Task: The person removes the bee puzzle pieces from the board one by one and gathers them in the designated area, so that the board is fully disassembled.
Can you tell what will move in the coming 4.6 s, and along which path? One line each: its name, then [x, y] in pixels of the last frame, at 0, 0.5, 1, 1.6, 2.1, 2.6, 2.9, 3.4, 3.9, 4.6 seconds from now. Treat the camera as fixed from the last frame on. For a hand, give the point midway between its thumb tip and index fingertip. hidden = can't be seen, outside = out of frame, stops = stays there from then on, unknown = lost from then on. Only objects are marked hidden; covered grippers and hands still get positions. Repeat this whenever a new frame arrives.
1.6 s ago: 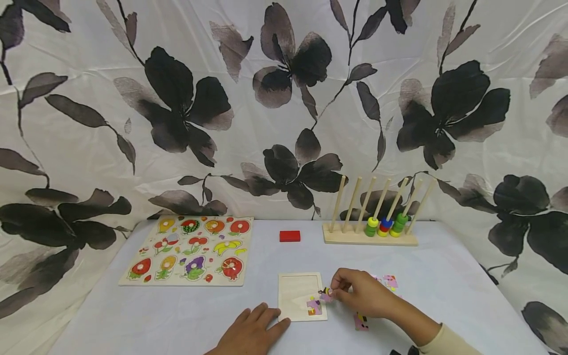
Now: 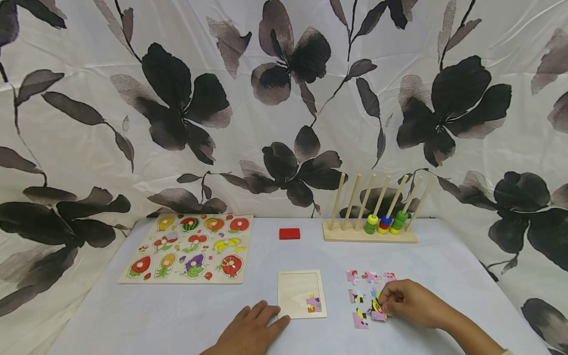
right hand: [372, 305] [376, 312] [376, 314] [375, 315] [350, 301] [317, 299] [306, 302] [304, 307] [314, 306] unknown

